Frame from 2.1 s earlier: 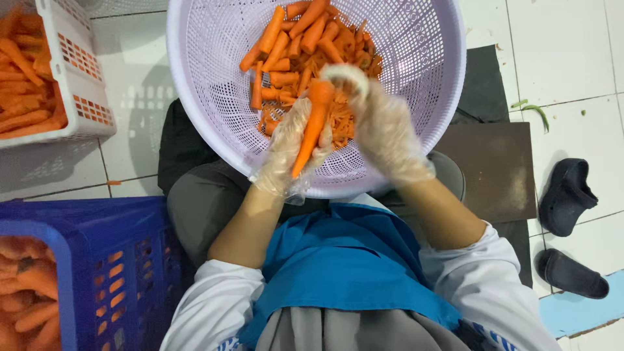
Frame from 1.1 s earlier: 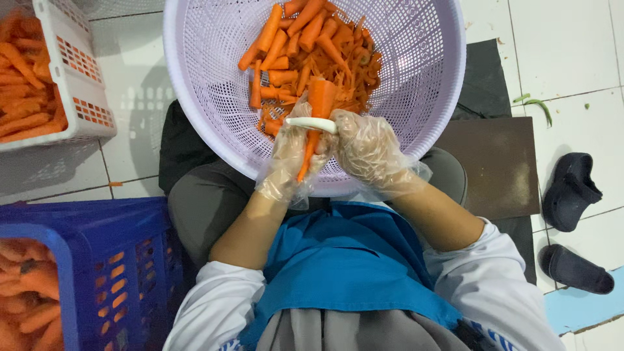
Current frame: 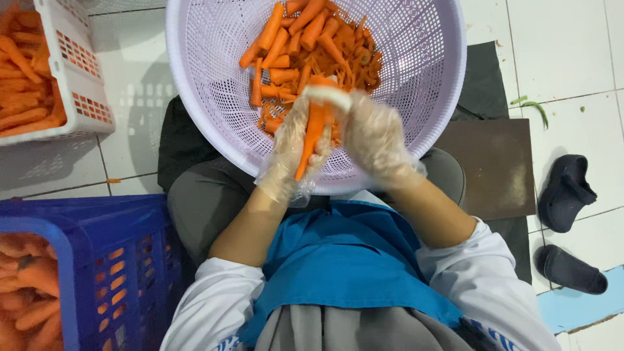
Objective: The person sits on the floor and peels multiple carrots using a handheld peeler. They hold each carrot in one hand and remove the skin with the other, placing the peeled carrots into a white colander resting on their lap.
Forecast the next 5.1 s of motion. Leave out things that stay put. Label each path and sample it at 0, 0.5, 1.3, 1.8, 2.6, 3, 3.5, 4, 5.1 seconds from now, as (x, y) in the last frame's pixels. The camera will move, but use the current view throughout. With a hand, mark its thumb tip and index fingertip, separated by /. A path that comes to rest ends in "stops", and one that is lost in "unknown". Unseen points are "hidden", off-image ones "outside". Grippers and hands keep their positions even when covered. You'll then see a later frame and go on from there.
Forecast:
white handheld peeler: (331, 97) (318, 119) (355, 62) (354, 54) (376, 21) (312, 88) (308, 106) (322, 91) (329, 93)
short blunt carrot: hidden hidden hidden hidden outside (308, 86) (309, 100) (307, 99) (311, 114)
left hand: (298, 97)/(324, 103) (298, 104)/(322, 112) (307, 110)/(308, 99) unknown
right hand: (341, 102)/(344, 95) (335, 126)/(338, 122) (341, 82)/(352, 83) (344, 75)/(356, 83) (377, 46)/(367, 42) (324, 97)/(332, 88) (323, 107)/(330, 102) (340, 104)/(339, 99) (341, 107)/(343, 110)

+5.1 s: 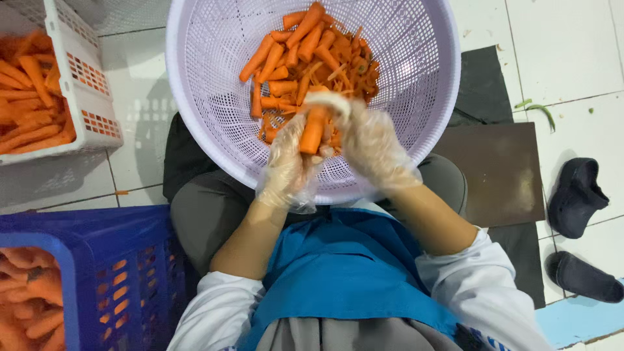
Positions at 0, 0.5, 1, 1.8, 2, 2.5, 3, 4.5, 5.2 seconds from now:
white handheld peeler: (331, 101) (363, 64) (365, 59) (315, 128) (337, 84) (317, 121) (317, 124) (365, 65) (319, 130)
short blunt carrot: (314, 122) (316, 119) (319, 122) (315, 118) (318, 122) (317, 123) (317, 124) (324, 142) (318, 139)
left hand: (295, 118)/(319, 108) (293, 117)/(318, 114) (296, 125)/(327, 118) (293, 119)/(314, 117) (299, 115)/(326, 119) (292, 115)/(315, 119) (297, 114)/(320, 116) (305, 119)/(333, 109) (301, 120)/(323, 110)
right hand: (343, 115)/(346, 117) (360, 88)/(366, 96) (362, 80)/(372, 80) (333, 126)/(338, 118) (345, 98)/(354, 103) (328, 125)/(338, 118) (330, 117)/(338, 116) (365, 90)/(364, 88) (334, 126)/(341, 122)

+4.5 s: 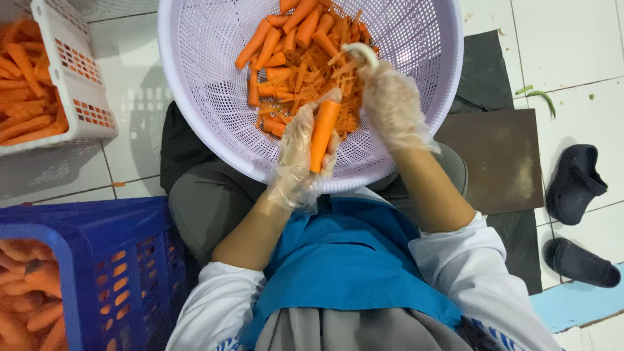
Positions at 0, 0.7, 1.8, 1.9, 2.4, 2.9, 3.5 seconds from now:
white handheld peeler: (364, 55) (317, 123) (314, 122) (318, 113) (314, 120) (334, 89) (315, 121)
short blunt carrot: (323, 136) (316, 132) (311, 128) stops
left hand: (302, 111)/(331, 101) (298, 112)/(321, 102) (293, 110)/(309, 93) (292, 106)/(312, 101) (290, 112)/(324, 123) (295, 108)/(313, 93) (297, 108)/(316, 111)
right hand: (363, 80)/(363, 78) (332, 118)/(339, 114) (331, 121)/(341, 123) (330, 111)/(343, 116) (325, 116)/(337, 115) (344, 102)/(350, 103) (331, 116)/(332, 111)

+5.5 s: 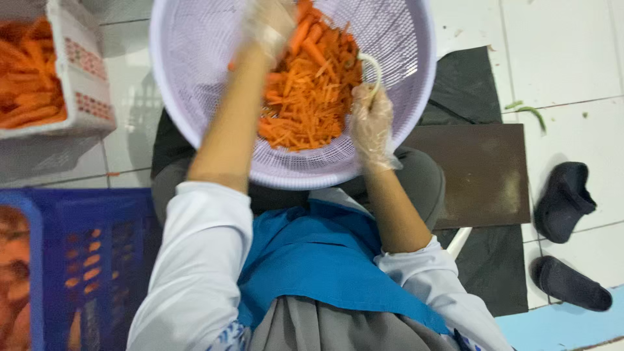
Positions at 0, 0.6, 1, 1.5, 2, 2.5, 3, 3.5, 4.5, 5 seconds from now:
white handheld peeler: (371, 71) (371, 61) (324, 82) (309, 87) (302, 103) (295, 112) (290, 132) (290, 130) (291, 132) (297, 122)
long slender carrot: hidden (302, 40) (299, 123) (290, 130) (289, 131) (287, 134) (291, 127) stops
left hand: (299, 33)/(301, 13) (300, 42)/(304, 33) (285, 112)/(304, 106) (273, 121)/(292, 134) (269, 125)/(290, 119) (269, 127)/(290, 137) (274, 127)/(289, 128) (272, 127)/(293, 123) (275, 122)/(294, 120) (283, 127)/(298, 123)
right hand: (360, 85)/(355, 95) (366, 78)/(358, 79) (330, 97)/(338, 101) (317, 104)/(324, 104) (310, 112)/(310, 101) (299, 119)/(314, 113) (300, 132)/(302, 122) (296, 136)/(302, 113) (305, 132)/(314, 127) (314, 121)/(292, 109)

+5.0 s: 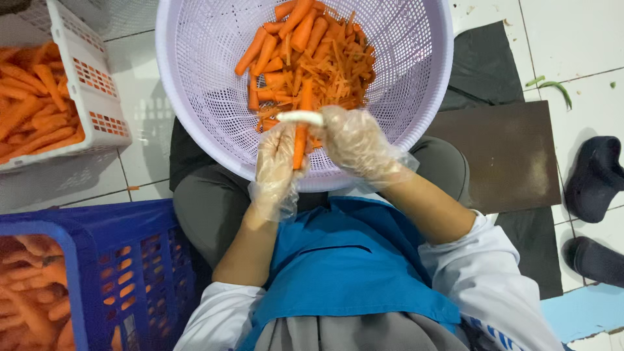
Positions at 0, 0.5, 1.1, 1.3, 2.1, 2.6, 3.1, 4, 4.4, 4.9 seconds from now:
white handheld peeler: (305, 118) (338, 88) (342, 44) (322, 79) (308, 112) (341, 59) (352, 50) (316, 93) (304, 113) (330, 70)
long slender carrot: (303, 124) (293, 94) (314, 123) (303, 124) (307, 123) (308, 125) (305, 128) (301, 132) (300, 128) (297, 126)
left hand: (291, 124)/(306, 118) (311, 104)/(307, 87) (306, 103)/(301, 73) (289, 98)/(301, 73) (291, 113)/(311, 114) (297, 117)/(315, 111) (294, 121)/(315, 113) (289, 118)/(310, 116) (286, 114)/(305, 121) (279, 108)/(309, 105)
right hand: (322, 115)/(299, 105) (323, 97)/(314, 112) (318, 79)/(319, 78) (331, 98)/(327, 97) (321, 120)/(327, 114) (349, 80)/(354, 88) (357, 68)/(359, 72) (322, 98)/(336, 100) (323, 120)/(325, 111) (339, 91)/(340, 89)

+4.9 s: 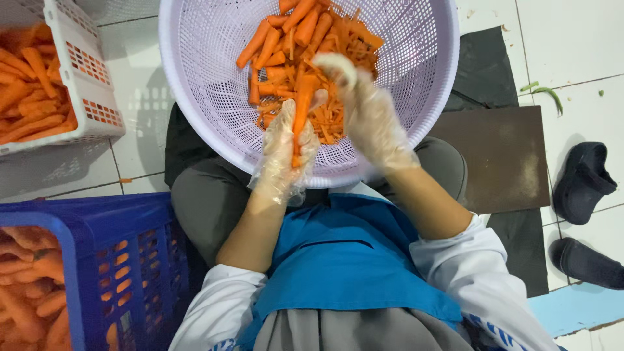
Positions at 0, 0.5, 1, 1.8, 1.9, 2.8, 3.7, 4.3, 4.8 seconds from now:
white handheld peeler: (337, 66) (361, 42) (377, 42) (304, 150) (305, 147) (344, 57) (300, 100) (304, 88) (300, 92)
long slender carrot: (301, 121) (307, 125) (326, 94) hidden hidden hidden hidden hidden hidden
small carrot: hidden hidden hidden hidden hidden (320, 100) (292, 126) stops
left hand: (285, 102)/(314, 100) (290, 111)/(318, 112) (298, 117)/(284, 78) (219, 12)/(218, 15) (256, 16)/(256, 19) (314, 94)/(323, 89) (276, 111)/(300, 111) (276, 122)/(292, 117) (274, 118)/(293, 120)
right hand: (345, 87)/(346, 86) (352, 63)/(343, 70) (346, 57)/(349, 61) (313, 153)/(328, 147) (313, 158)/(327, 149) (330, 75)/(324, 78) (308, 108)/(317, 111) (313, 102)/(325, 102) (312, 111)/(319, 108)

